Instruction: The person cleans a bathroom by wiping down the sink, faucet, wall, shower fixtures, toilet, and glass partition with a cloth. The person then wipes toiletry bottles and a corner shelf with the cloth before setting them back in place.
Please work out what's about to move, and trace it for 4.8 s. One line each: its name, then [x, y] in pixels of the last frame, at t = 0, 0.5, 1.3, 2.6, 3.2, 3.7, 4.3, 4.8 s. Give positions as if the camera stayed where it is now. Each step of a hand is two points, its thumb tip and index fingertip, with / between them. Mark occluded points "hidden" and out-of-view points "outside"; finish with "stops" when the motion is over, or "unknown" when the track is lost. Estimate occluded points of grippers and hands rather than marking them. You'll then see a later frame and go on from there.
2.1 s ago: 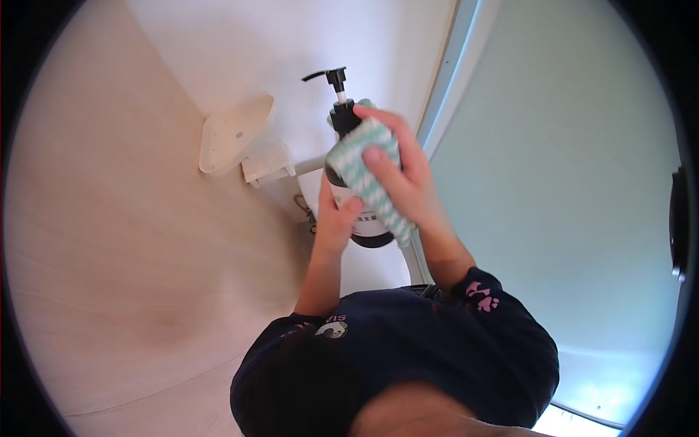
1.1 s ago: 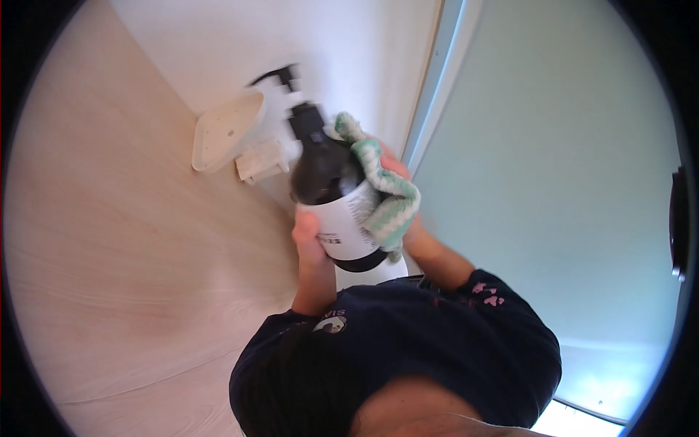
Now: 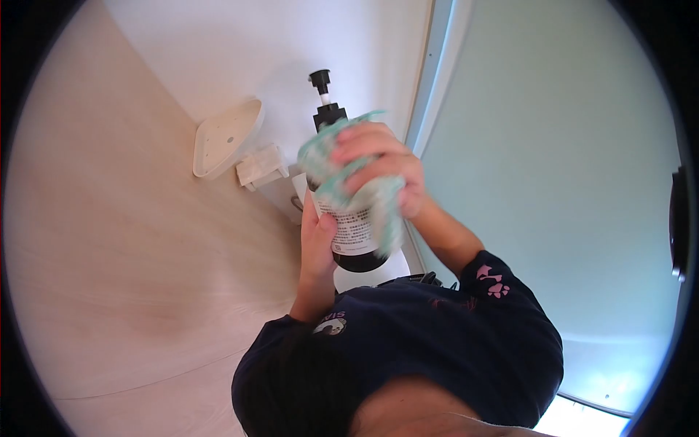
dark pump bottle with white label: [348, 199] [382, 201] [338, 195] [334, 207] [395, 229] [382, 230] [380, 217] [395, 230]
green and white striped cloth: [349, 178] [392, 237] [389, 233] [405, 226] [414, 200] [407, 185] [404, 154] [416, 151]
left hand: [316, 214]/[320, 172] [346, 210]/[357, 178] [329, 237]/[316, 170] [328, 249]/[318, 196] [415, 264]/[359, 201] [374, 254]/[367, 208] [372, 249]/[373, 192] [371, 251]/[376, 202]
right hand: [370, 207]/[347, 183] [397, 267]/[388, 254] [349, 232]/[365, 188] [388, 213]/[383, 176] [402, 182]/[386, 139] [397, 147]/[365, 133] [415, 101]/[398, 106] [422, 116]/[396, 101]

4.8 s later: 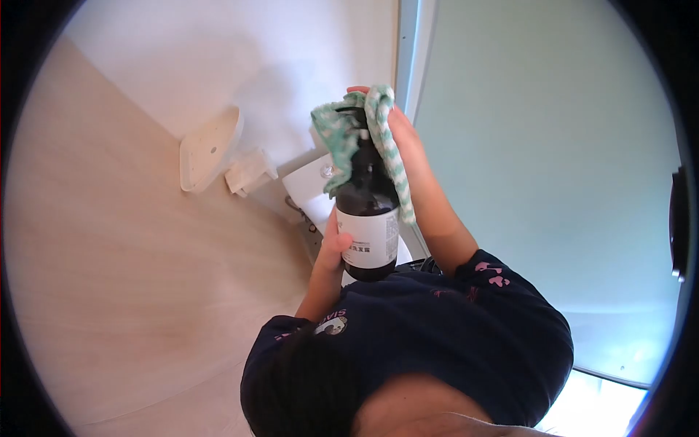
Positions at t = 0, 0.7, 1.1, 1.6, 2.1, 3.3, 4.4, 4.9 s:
dark pump bottle with white label: [368, 214] [306, 187] [334, 188] [322, 180] [314, 188] [313, 180] [306, 171] [289, 168]
green and white striped cloth: [371, 140] [357, 174] [329, 209] [313, 209] [320, 225] [440, 178] [464, 199] [121, 162]
left hand: [347, 236]/[349, 191] [290, 216]/[294, 173] [297, 220]/[304, 181] [271, 202]/[299, 173] [252, 211]/[278, 174] [333, 189]/[290, 172] [321, 179]/[286, 169] [132, 240]/[112, 238]
right hand: [371, 108]/[348, 97] [342, 196]/[337, 158] [344, 255]/[325, 249] [326, 254]/[303, 238] [336, 263]/[318, 243] [468, 173]/[446, 160] [493, 180]/[459, 164] [131, 154]/[129, 140]

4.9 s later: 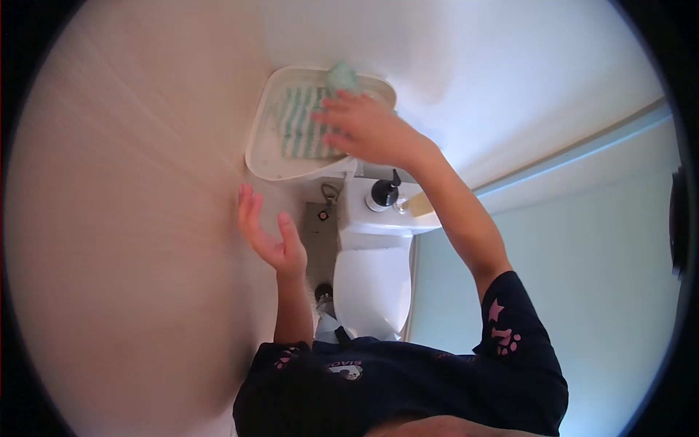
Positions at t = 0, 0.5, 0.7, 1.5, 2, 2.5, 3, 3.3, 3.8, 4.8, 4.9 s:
green and white striped cloth: [315, 115] [324, 126] [336, 105] [376, 98] [325, 104] [299, 129] [353, 96] [349, 132] [376, 111] [386, 129] [394, 161]
left hand: [290, 204]/[263, 184] [324, 162]/[286, 148] [318, 166]/[278, 152] [315, 159]/[289, 144] [317, 163]/[278, 148] [313, 164]/[263, 157] [319, 161]/[277, 148] [316, 159]/[277, 147] [321, 160]/[280, 147] [304, 167]/[288, 149] [304, 166]/[292, 146]
right hand: [339, 123]/[336, 102] [333, 143]/[318, 132] [333, 113]/[337, 102] [380, 114]/[368, 114] [308, 83]/[307, 70] [300, 144]/[278, 127] [356, 97]/[352, 87] [342, 124]/[354, 124] [374, 113]/[375, 106] [391, 121]/[383, 110] [389, 154]/[386, 140]

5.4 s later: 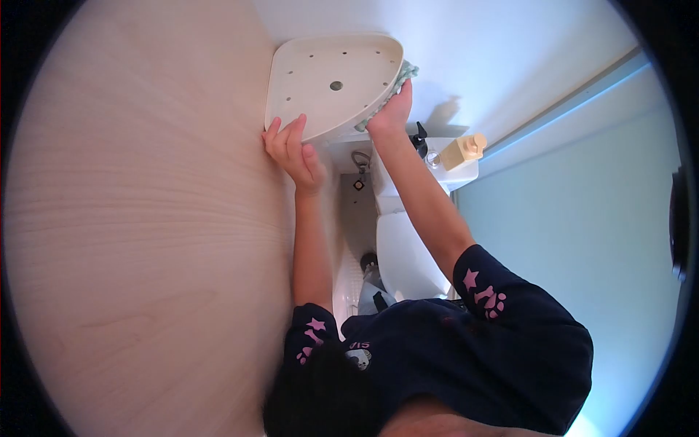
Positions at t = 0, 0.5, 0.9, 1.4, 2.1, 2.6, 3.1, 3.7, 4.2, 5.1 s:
green and white striped cloth: [393, 90] [375, 119] [360, 145] [342, 139] [334, 154] [389, 109] [357, 145] [304, 69] [315, 67] [398, 14]
left hand: [310, 147]/[299, 119] [325, 155]/[301, 118] [322, 154]/[300, 118] [309, 158]/[294, 120] [311, 148]/[308, 124] [316, 145]/[309, 124] [313, 143]/[307, 127] [316, 143]/[309, 125] [315, 144]/[301, 121] [406, 176]/[367, 151]
right hand: [389, 79]/[368, 63] [361, 93]/[339, 81] [377, 125]/[361, 110] [370, 114]/[368, 102] [361, 99]/[332, 89] [415, 90]/[394, 69] [384, 110]/[359, 100] [297, 107]/[294, 84] [322, 73]/[316, 68] [404, 2]/[403, 10]

